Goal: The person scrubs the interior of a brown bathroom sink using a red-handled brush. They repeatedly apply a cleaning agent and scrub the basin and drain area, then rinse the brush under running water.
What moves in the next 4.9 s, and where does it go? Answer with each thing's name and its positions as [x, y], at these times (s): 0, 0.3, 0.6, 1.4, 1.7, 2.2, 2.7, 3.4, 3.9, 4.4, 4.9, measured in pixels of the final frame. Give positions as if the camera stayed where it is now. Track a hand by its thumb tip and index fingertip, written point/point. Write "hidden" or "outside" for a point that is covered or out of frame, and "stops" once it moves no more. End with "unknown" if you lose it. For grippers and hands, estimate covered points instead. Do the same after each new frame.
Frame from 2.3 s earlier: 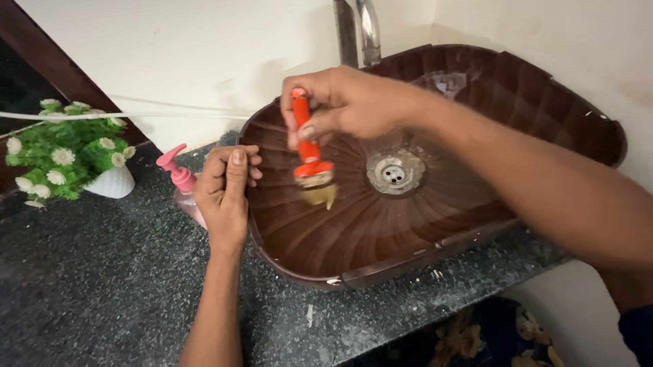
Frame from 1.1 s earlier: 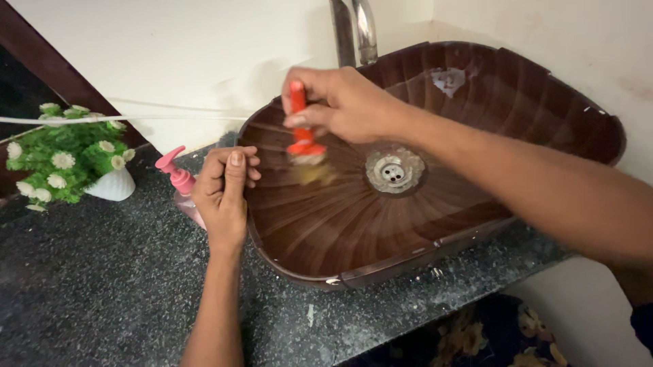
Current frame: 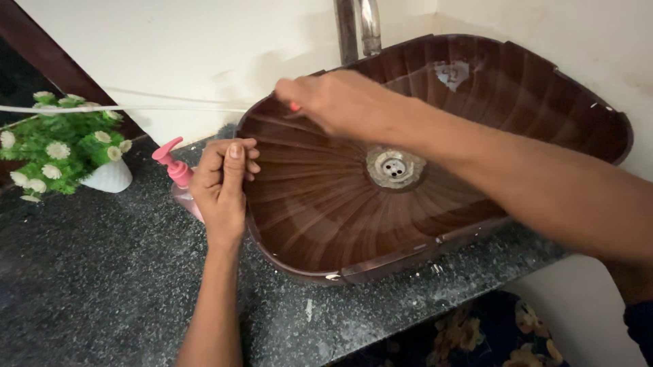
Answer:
red-handled paintbrush: [296, 107] [286, 119] [303, 89] [282, 134] [343, 130] [317, 139] [447, 84] [464, 146] [460, 147] [567, 74] [469, 62]
right hand: [294, 106]/[294, 99] [278, 122]/[281, 112] [291, 93]/[296, 84] [282, 97]/[285, 91] [313, 104]/[322, 93] [330, 138]/[316, 140] [408, 116]/[394, 109] [430, 121]/[438, 114] [433, 107]/[445, 103] [523, 50]/[529, 30] [467, 67]/[453, 48]

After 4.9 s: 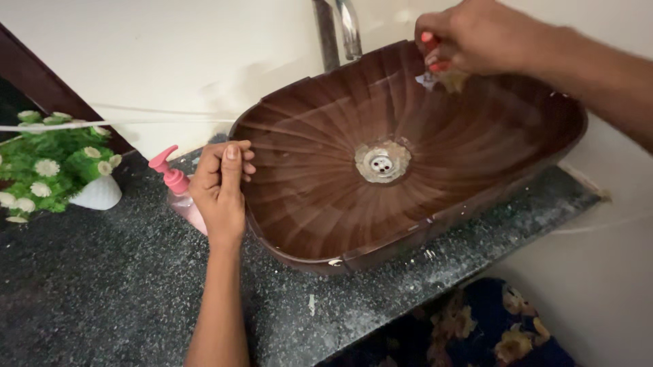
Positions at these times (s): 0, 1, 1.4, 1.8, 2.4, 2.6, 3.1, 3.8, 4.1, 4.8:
red-handled paintbrush: [439, 61] [404, 93] [269, 128] [288, 129] [316, 129] [333, 137] [329, 112] [334, 167] [324, 127] [338, 110]
left hand: [231, 150]/[244, 147] [222, 151]/[236, 148] [228, 153]/[226, 151] [220, 153]/[220, 146] [254, 159]/[236, 131] [259, 161]/[259, 163] [251, 164]/[245, 155] [246, 161]/[249, 169] stops
right hand: [437, 66]/[424, 49] [387, 122]/[374, 121] [273, 126]/[264, 124] [341, 117]/[337, 111] [323, 121]/[321, 116] [354, 135]/[343, 128] [354, 131]/[348, 124] [348, 159]/[332, 160] [341, 139]/[335, 129] [360, 105]/[358, 102]

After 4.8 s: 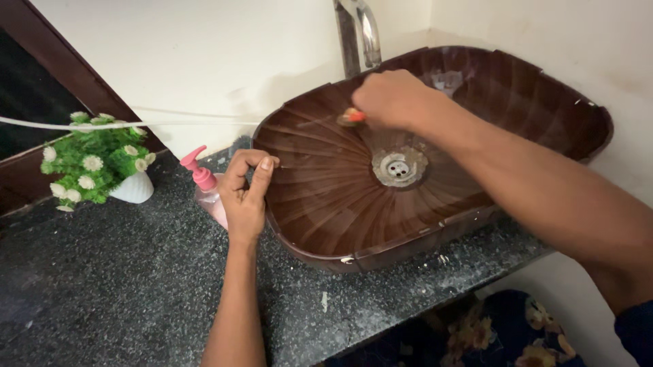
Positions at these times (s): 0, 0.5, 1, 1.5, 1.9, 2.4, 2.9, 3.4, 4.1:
red-handled paintbrush: [358, 115] [385, 87] [459, 57] [446, 125] [462, 175] [548, 91] [362, 158] [333, 144] [310, 151]
left hand: [268, 160]/[270, 168] [270, 162]/[272, 168] [270, 161]/[271, 168] [268, 158]/[270, 165] [270, 160]/[270, 167] [273, 158]/[274, 167] [263, 159]/[271, 165] [257, 159]/[273, 163] [245, 158]/[249, 157]
right hand: [380, 111]/[379, 108] [394, 98]/[399, 91] [445, 64]/[461, 60] [455, 126]/[458, 110] [474, 168]/[468, 163] [543, 115]/[561, 108] [369, 163]/[373, 150] [347, 151]/[339, 139] [330, 152]/[329, 141]

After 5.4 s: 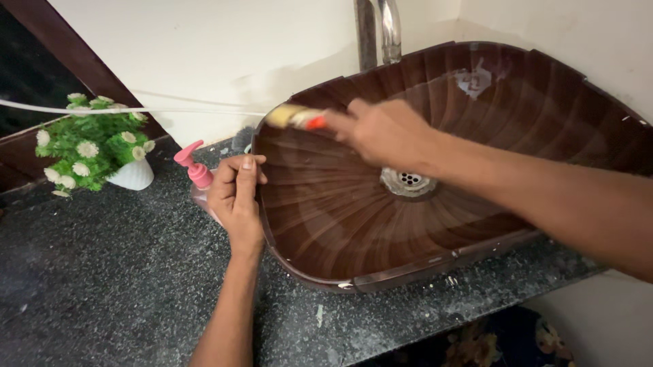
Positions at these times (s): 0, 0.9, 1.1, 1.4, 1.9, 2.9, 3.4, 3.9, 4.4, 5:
red-handled paintbrush: [321, 122] [339, 120] [344, 102] [343, 124] [388, 105] [361, 199] [377, 173] [490, 89] [510, 78] [463, 136]
right hand: [340, 141]/[327, 121] [355, 139]/[348, 120] [361, 117]/[356, 96] [358, 132]/[352, 118] [400, 124]/[399, 113] [382, 186]/[367, 190] [395, 169]/[391, 165] [509, 92]/[505, 76] [522, 81]/[521, 77] [470, 127]/[474, 117]

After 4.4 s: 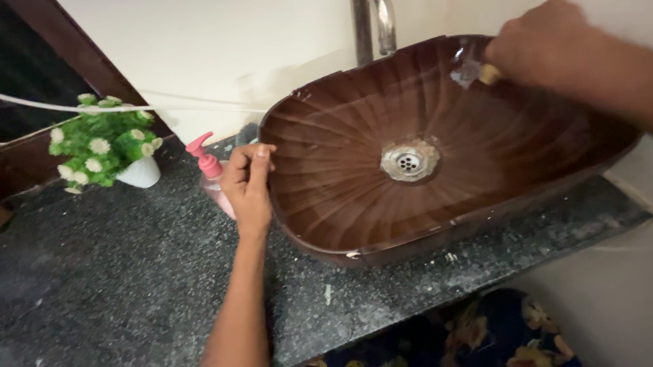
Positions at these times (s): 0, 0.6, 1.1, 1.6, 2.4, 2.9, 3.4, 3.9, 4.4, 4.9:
red-handled paintbrush: [497, 69] [456, 124] [334, 136] [343, 110] [359, 131] [353, 146] [317, 142] [307, 126] [320, 132] [320, 146]
right hand: [507, 72]/[507, 68] [462, 115]/[466, 106] [328, 141]/[329, 118] [335, 107]/[340, 106] [355, 118]/[368, 115] [339, 124]/[349, 130] [326, 148]/[319, 141] [342, 151]/[327, 149] [349, 148]/[342, 150] [357, 156]/[348, 158]

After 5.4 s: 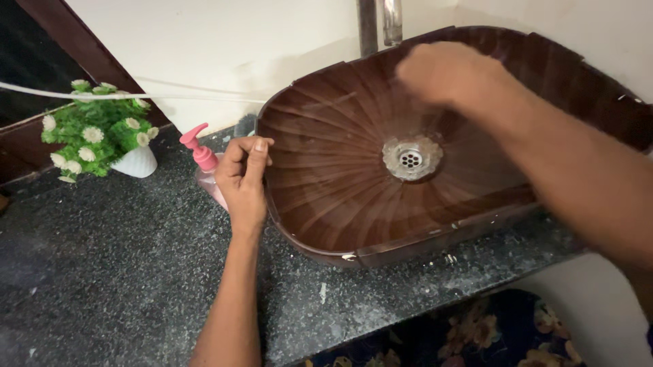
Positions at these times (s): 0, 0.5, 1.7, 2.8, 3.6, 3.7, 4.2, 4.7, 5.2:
red-handled paintbrush: [340, 125] [360, 111] [403, 99] [339, 116] [371, 135] [398, 112] [405, 106] [395, 106] [345, 118]
right hand: [423, 100]/[423, 94] [391, 115]/[375, 119] [396, 93]/[400, 89] [340, 90]/[341, 101] [349, 95]/[366, 111] [372, 81]/[389, 90] [379, 80]/[401, 88] [375, 93]/[393, 94] [334, 105]/[340, 109]

